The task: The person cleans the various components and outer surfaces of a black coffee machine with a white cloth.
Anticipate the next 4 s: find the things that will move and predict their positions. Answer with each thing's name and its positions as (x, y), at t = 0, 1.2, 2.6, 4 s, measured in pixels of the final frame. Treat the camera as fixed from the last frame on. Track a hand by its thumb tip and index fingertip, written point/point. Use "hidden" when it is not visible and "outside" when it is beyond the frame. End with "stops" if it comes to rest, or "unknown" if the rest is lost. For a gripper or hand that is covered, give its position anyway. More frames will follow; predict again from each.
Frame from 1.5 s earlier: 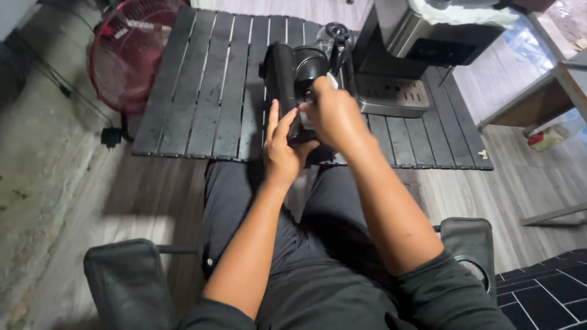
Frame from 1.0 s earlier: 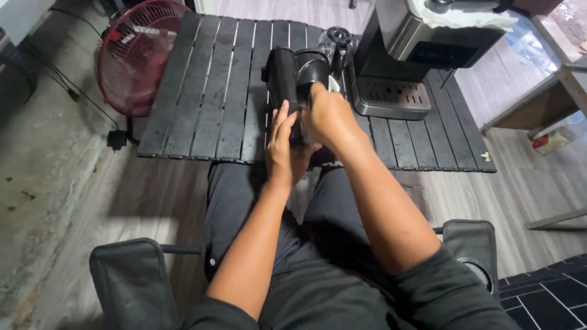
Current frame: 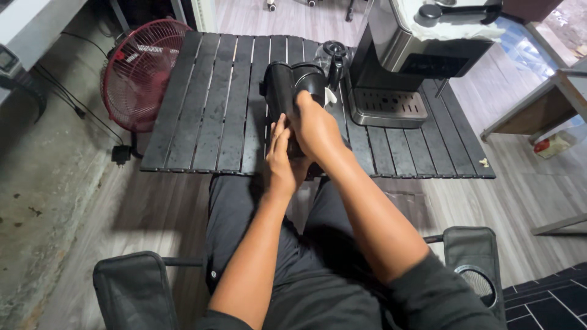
black-handled brush with white bristles: hidden (302, 114) (268, 109) hidden
left hand: (319, 148)/(291, 122) (316, 147)/(278, 116) (276, 115)/(259, 107) (299, 123)/(310, 103)
right hand: (293, 114)/(303, 106) (297, 119)/(301, 111) (318, 164)/(314, 130) (315, 160)/(312, 133)

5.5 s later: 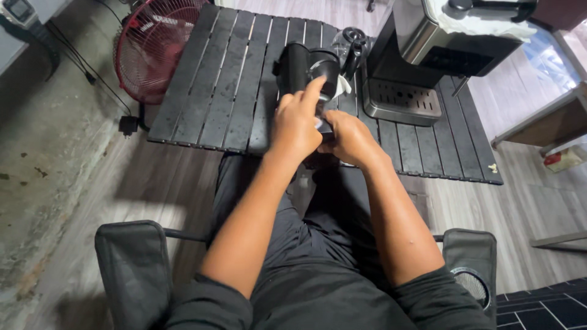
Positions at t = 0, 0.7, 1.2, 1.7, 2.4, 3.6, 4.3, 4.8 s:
black drip coffee maker: (307, 96) (304, 96) (300, 95) (302, 91) (287, 92) (285, 99) (295, 103) (298, 104)
black-handled brush with white bristles: (316, 122) (328, 123) (342, 111) (340, 103) (311, 109) (323, 143) (324, 131) (309, 122)
left hand: (313, 122)/(319, 83) (327, 141)/(323, 93) (327, 143)/(319, 94) (326, 141)/(324, 117) (296, 142)/(287, 118) (305, 158)/(308, 125) (302, 150)/(282, 126) (303, 151)/(284, 126)
right hand: (320, 152)/(319, 119) (329, 114)/(340, 117) (338, 110)/(347, 109) (340, 109)/(348, 111) (312, 107)/(327, 108) (322, 136)/(321, 140) (322, 126)/(332, 127) (308, 124)/(314, 120)

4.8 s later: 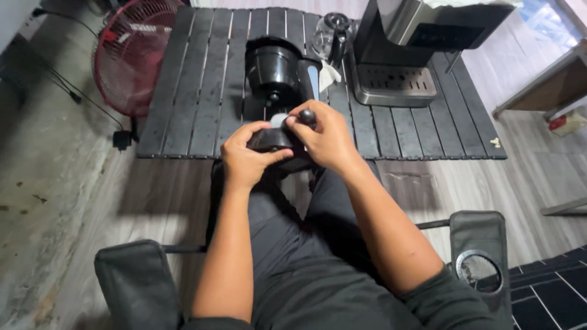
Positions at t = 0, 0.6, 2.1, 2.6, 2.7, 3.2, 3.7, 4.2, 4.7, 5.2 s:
black drip coffee maker: (280, 101) (285, 104) (288, 84) (295, 89) (299, 99) (297, 99) (293, 103) (290, 102) (290, 104) (291, 107)
black-handled brush with white bristles: (293, 119) (317, 132) (300, 126) (295, 120) (294, 116) (288, 100) (289, 105) (275, 116) (276, 81) (286, 38)
left hand: (291, 150)/(268, 126) (292, 151)/(274, 124) (301, 152)/(300, 116) (310, 149)/(291, 108) (302, 140)/(282, 100) (289, 106)/(289, 94) (283, 113)/(287, 101) (277, 119)/(275, 111) (278, 81)/(274, 73) (293, 51)/(290, 40)
right hand: (292, 121)/(298, 117) (316, 138)/(321, 128) (303, 128)/(301, 118) (294, 124)/(292, 113) (292, 124)/(291, 113) (293, 131)/(298, 107) (297, 129)/(312, 113) (296, 127)/(313, 117) stops

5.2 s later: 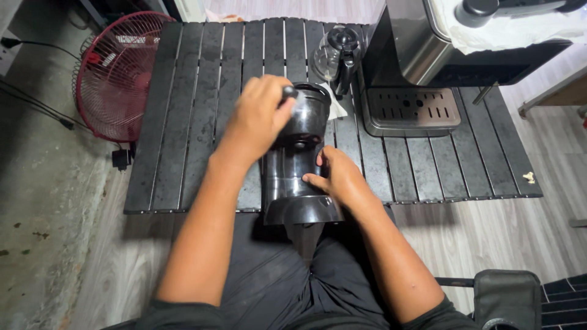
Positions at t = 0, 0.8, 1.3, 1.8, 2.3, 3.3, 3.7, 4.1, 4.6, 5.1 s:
black drip coffee maker: (298, 154) (294, 148) (293, 152) (291, 158) (280, 162) (288, 161) (286, 163) (289, 163) (300, 161) (304, 162)
black-handled brush with white bristles: (288, 93) (303, 96) (300, 101) (313, 98) (291, 104) (320, 120) (322, 123) (310, 98) (304, 93) (302, 126)
left hand: (297, 109)/(292, 95) (304, 137)/(294, 90) (304, 136)/(273, 69) (298, 146)/(283, 85) (279, 147)/(243, 96) (284, 144)/(246, 94) (284, 146)/(247, 95) (289, 148)/(254, 96) (308, 144)/(294, 87) (308, 143)/(307, 108)
right hand: (305, 180)/(324, 166) (298, 96)/(297, 79) (297, 103)/(305, 96) (314, 93)/(320, 91) (294, 106)/(301, 103) (312, 112)/(322, 121) (310, 121)/(324, 128) (300, 91)/(315, 97) (298, 93)/(306, 82) (299, 138)/(293, 110)

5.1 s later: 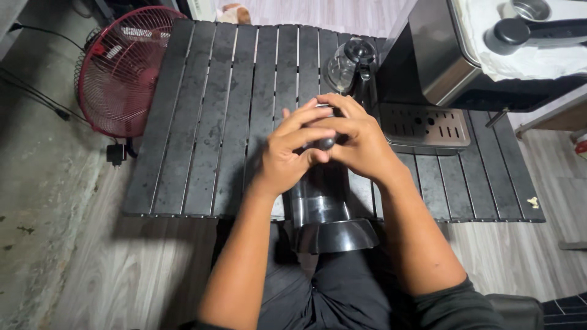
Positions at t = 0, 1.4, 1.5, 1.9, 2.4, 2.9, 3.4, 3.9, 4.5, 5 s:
black drip coffee maker: (323, 179) (330, 168) (331, 170) (329, 169) (321, 173) (321, 172) (316, 176) (305, 185) (300, 151) (355, 220)
black-handled brush with white bristles: (325, 143) (293, 137) (288, 136) (291, 137) (284, 195) (289, 195) (284, 173) (212, 135) (222, 198) hidden
left hand: (329, 160)/(332, 125) (297, 137)/(289, 132) (295, 131)/(285, 128) (299, 134)/(289, 126) (286, 192)/(282, 184) (285, 195)/(286, 186) (285, 171)/(280, 162) (198, 133)/(189, 131) (224, 179)/(225, 165) (317, 297)/(330, 282)
right hand: (318, 153)/(315, 124) (329, 160)/(361, 93) (327, 159)/(360, 94) (324, 158)/(358, 93) (312, 161)/(332, 98) (312, 162)/(326, 99) (307, 165)/(323, 101) (287, 166)/(329, 90) (289, 123)/outside (356, 173)/(402, 50)

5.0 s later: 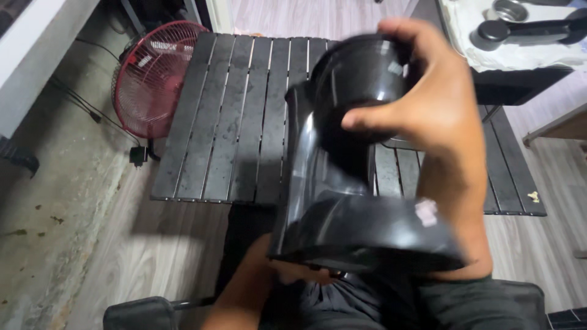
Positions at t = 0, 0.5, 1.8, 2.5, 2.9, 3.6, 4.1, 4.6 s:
black drip coffee maker: (349, 160) (315, 48) (281, 99) (279, 103) (279, 94) (285, 100) (280, 107) (259, 131)
black-handled brush with white bristles: hidden hidden (293, 58) (246, 42) (296, 45) (333, 59) (341, 139) (340, 134)
left hand: (319, 274)/(332, 262) (214, 71)/(208, 59) (292, 95)/(266, 28) (298, 108)/(221, 30) (295, 110)/(264, 58) (298, 69)/(281, 48) (289, 89)/(272, 57) (241, 135)/(198, 96)
right hand: (349, 119)/(382, 27) (367, 38)/outside (294, 85)/(291, 56) (255, 58)/(260, 40) (299, 65)/(300, 46) (335, 50)/(337, 52) (338, 135)/(347, 124) (326, 104)/(324, 104)

